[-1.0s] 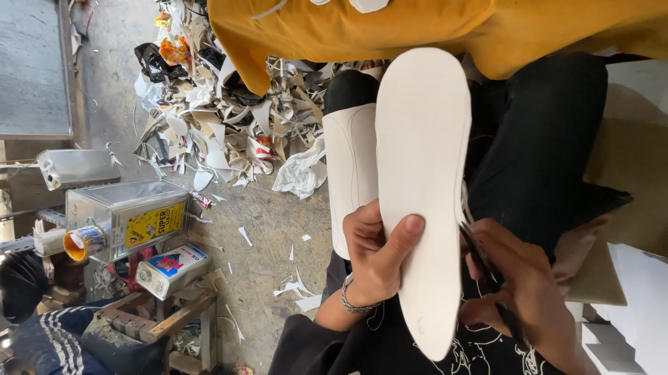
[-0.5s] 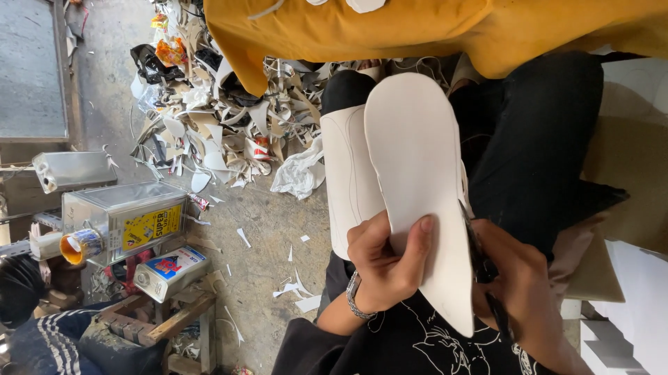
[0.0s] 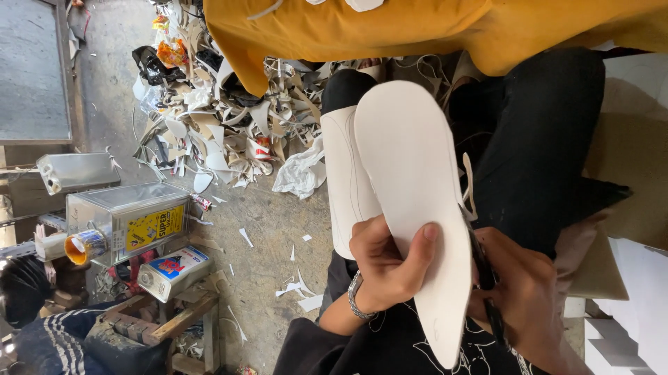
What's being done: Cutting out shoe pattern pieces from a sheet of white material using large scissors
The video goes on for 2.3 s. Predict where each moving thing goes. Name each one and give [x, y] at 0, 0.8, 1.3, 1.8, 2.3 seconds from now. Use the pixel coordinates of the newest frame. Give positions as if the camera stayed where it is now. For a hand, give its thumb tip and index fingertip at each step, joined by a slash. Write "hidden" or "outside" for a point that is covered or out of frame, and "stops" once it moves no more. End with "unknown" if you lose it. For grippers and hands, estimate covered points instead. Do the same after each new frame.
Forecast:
white insole-shaped cutout: [423, 214] [438, 229] [447, 245] [451, 255] [455, 256]
large black scissors: [485, 273] [489, 266] [493, 266] [491, 260] [495, 259]
left hand: [430, 224]/[400, 254] [439, 208]/[411, 247] [452, 221]/[423, 254] [440, 194]/[415, 226] [450, 200]/[432, 227]
right hand: [485, 280]/[480, 278] [485, 265]/[481, 270] [453, 266]/[484, 262] [493, 265]/[479, 251] [481, 261]/[491, 255]

